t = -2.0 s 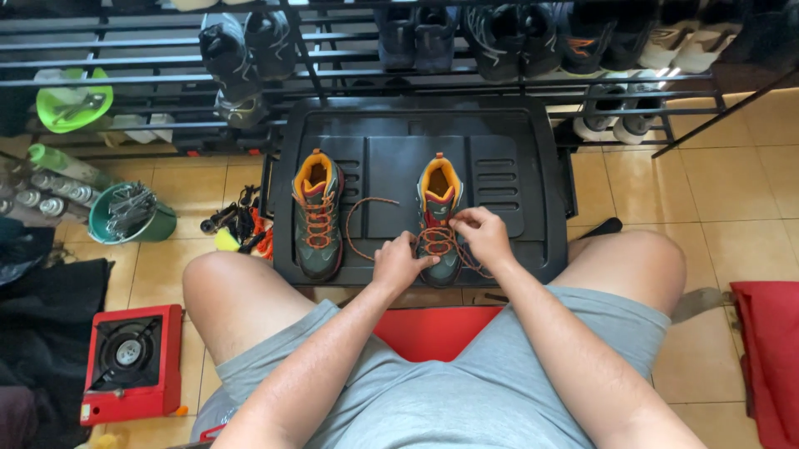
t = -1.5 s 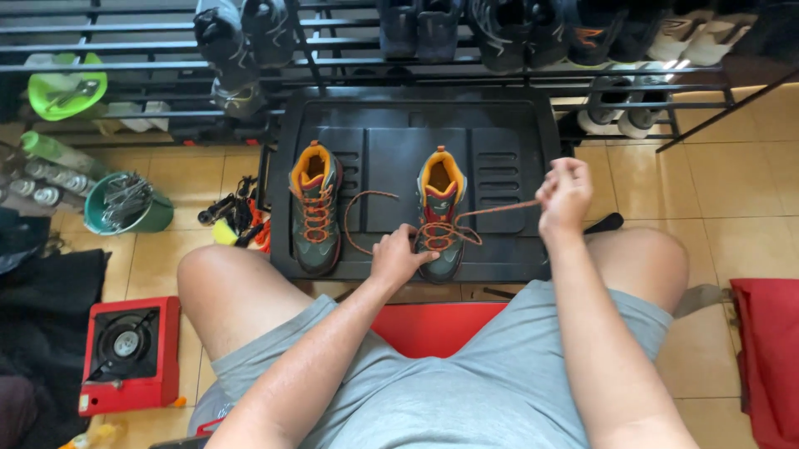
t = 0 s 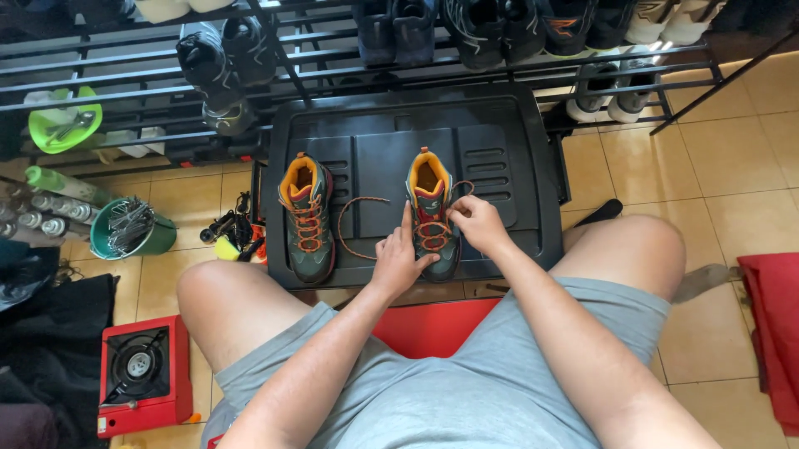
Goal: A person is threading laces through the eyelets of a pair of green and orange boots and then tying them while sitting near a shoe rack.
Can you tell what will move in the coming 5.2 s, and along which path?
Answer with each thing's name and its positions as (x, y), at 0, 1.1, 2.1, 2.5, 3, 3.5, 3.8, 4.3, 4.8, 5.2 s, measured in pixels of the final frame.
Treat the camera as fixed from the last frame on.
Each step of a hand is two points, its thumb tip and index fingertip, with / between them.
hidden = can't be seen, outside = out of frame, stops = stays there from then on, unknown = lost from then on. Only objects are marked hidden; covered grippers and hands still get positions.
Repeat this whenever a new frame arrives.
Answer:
orange shoelace: (433, 231) (443, 230) (427, 224) (417, 235) (407, 238) (432, 239) stops
left hand: (437, 256)/(407, 203) (438, 260)/(415, 211) (409, 220)/(414, 227) (343, 202)/(350, 207) (275, 195)/(273, 179) (407, 217)/(407, 218) (417, 224)/(419, 220) (420, 230)/(419, 229) (419, 227)/(418, 226) (427, 231)/(417, 221)
right hand: (449, 212)/(450, 212) (473, 204)/(469, 211) (440, 223)/(432, 194) (442, 246)/(440, 252) (452, 252)/(462, 259) (438, 223)/(433, 222) (449, 203)/(442, 198) (452, 198)/(467, 164) (455, 193)/(452, 179) (459, 196)/(453, 182)

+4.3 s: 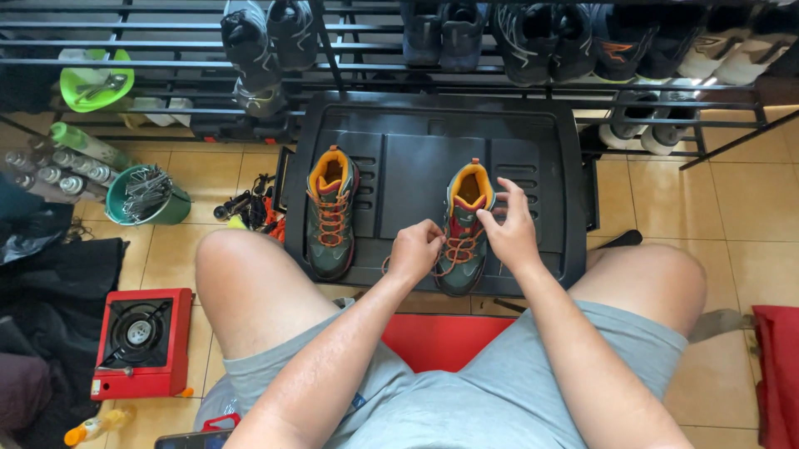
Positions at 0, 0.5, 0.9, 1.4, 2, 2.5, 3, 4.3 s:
orange shoelace: (456, 248) (456, 248) (455, 252) (453, 255) (451, 257) (440, 240) (450, 252) (451, 247)
left hand: (442, 240)/(440, 238) (441, 236)/(440, 235) (449, 242)/(441, 230) (439, 243)/(436, 232) (439, 234)/(435, 233) (312, 179)/(310, 184) (436, 236)/(430, 225) (423, 234)/(428, 215)
right hand: (481, 213)/(501, 180) (484, 208)/(482, 193) (487, 211)/(483, 196) (488, 211)/(481, 198) (480, 214)/(474, 200) (479, 217)/(473, 201) (466, 228)/(476, 207) (465, 237)/(473, 242)

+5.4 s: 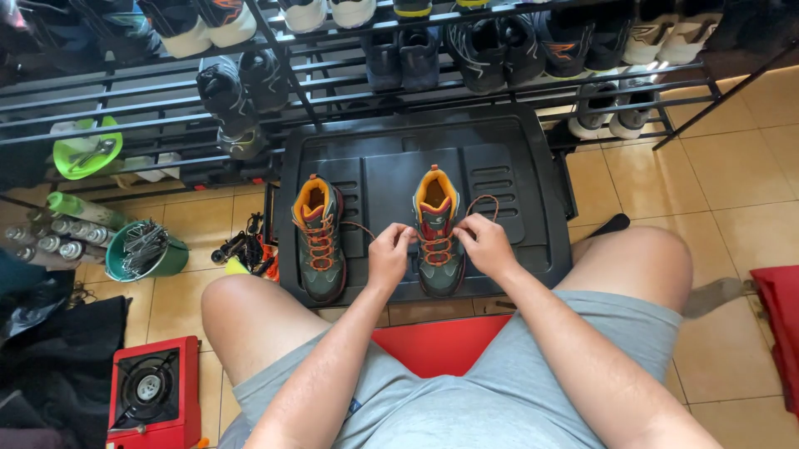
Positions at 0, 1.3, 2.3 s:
right hand: (455, 230)/(456, 231) (457, 229)/(455, 232) (419, 257)/(422, 259)

